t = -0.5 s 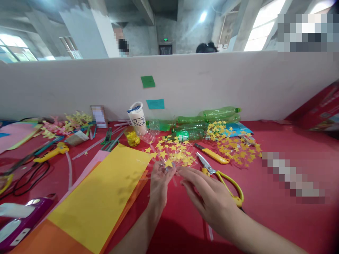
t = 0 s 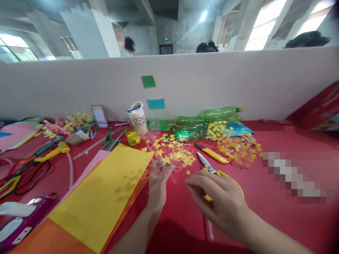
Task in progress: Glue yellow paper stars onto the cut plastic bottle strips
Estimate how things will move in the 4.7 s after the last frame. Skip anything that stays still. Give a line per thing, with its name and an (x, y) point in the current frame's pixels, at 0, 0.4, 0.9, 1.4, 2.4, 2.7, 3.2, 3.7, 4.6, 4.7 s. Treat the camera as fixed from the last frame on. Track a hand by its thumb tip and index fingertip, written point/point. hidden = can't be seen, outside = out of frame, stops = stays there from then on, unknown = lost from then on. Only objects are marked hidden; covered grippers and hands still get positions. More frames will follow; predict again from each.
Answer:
right hand: (195, 186)/(188, 186) (186, 183)/(178, 181) (186, 184)/(178, 182) (186, 183)/(177, 180) (189, 186)/(176, 186) (189, 185)/(180, 185) (192, 182)/(185, 179) (190, 182)/(183, 184) (190, 183)/(182, 173) (189, 181)/(182, 171)

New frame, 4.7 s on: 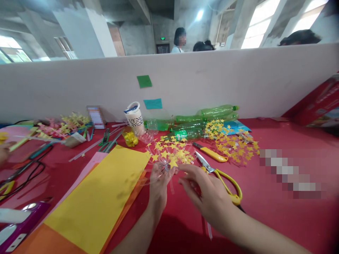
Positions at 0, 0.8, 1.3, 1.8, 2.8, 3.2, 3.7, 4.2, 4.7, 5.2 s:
clear cut plastic bottle with yellow paper stars: (168, 156) (167, 156) (167, 156) (166, 155) (165, 154) (164, 153) (165, 152) (163, 149) (165, 152) (165, 152)
left hand: (173, 169)/(165, 167) (174, 169)/(166, 166) (173, 168)/(165, 166) (171, 167)/(162, 164) (171, 166)/(163, 164) (168, 165)/(160, 163) (168, 163)/(163, 159) (165, 159)/(159, 157) (166, 164)/(160, 161) (166, 164)/(160, 161)
right hand: (186, 182)/(179, 172) (184, 186)/(176, 180) (186, 188)/(176, 188) (194, 183)/(185, 174) (193, 174)/(185, 166) (206, 167)/(199, 162) (204, 165)/(200, 167) (186, 181)/(191, 188) (188, 171)/(184, 173) (184, 173)/(180, 175)

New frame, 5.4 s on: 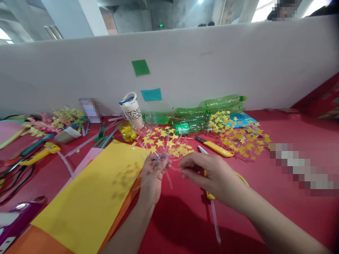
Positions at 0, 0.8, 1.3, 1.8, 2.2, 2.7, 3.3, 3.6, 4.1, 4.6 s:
right hand: (186, 171)/(182, 174) (182, 175)/(175, 174) (184, 177)/(172, 176) (182, 180)/(175, 181) (182, 178)/(173, 173) (184, 180)/(177, 182) (187, 176)/(173, 165) (204, 164)/(200, 166) (187, 181)/(183, 187) (188, 179)/(179, 182)

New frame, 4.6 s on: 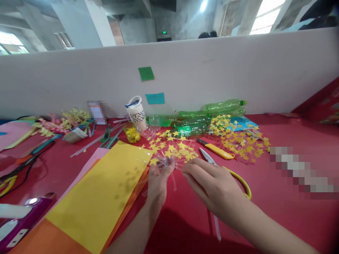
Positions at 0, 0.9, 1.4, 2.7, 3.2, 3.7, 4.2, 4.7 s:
right hand: (191, 176)/(182, 178) (187, 174)/(177, 177) (185, 176)/(178, 174) (181, 176)/(180, 183) (184, 176)/(175, 168) (201, 170)/(195, 171) (192, 173)/(187, 173) (186, 182)/(179, 184)

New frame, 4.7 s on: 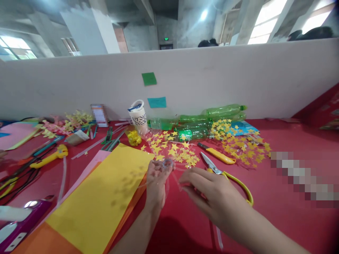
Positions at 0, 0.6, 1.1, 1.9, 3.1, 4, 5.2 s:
right hand: (188, 186)/(181, 189) (184, 187)/(179, 189) (184, 186)/(173, 185) (185, 190)/(175, 193) (187, 182)/(181, 187) (185, 183)/(177, 171) (183, 187)/(173, 183)

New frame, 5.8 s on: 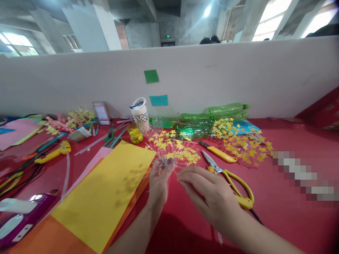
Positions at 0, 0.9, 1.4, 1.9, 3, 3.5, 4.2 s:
right hand: (186, 183)/(177, 184) (185, 186)/(174, 179) (196, 182)/(187, 179) (186, 180)/(180, 182) (188, 184)/(179, 188) (188, 181)/(181, 181) (186, 184)/(177, 181)

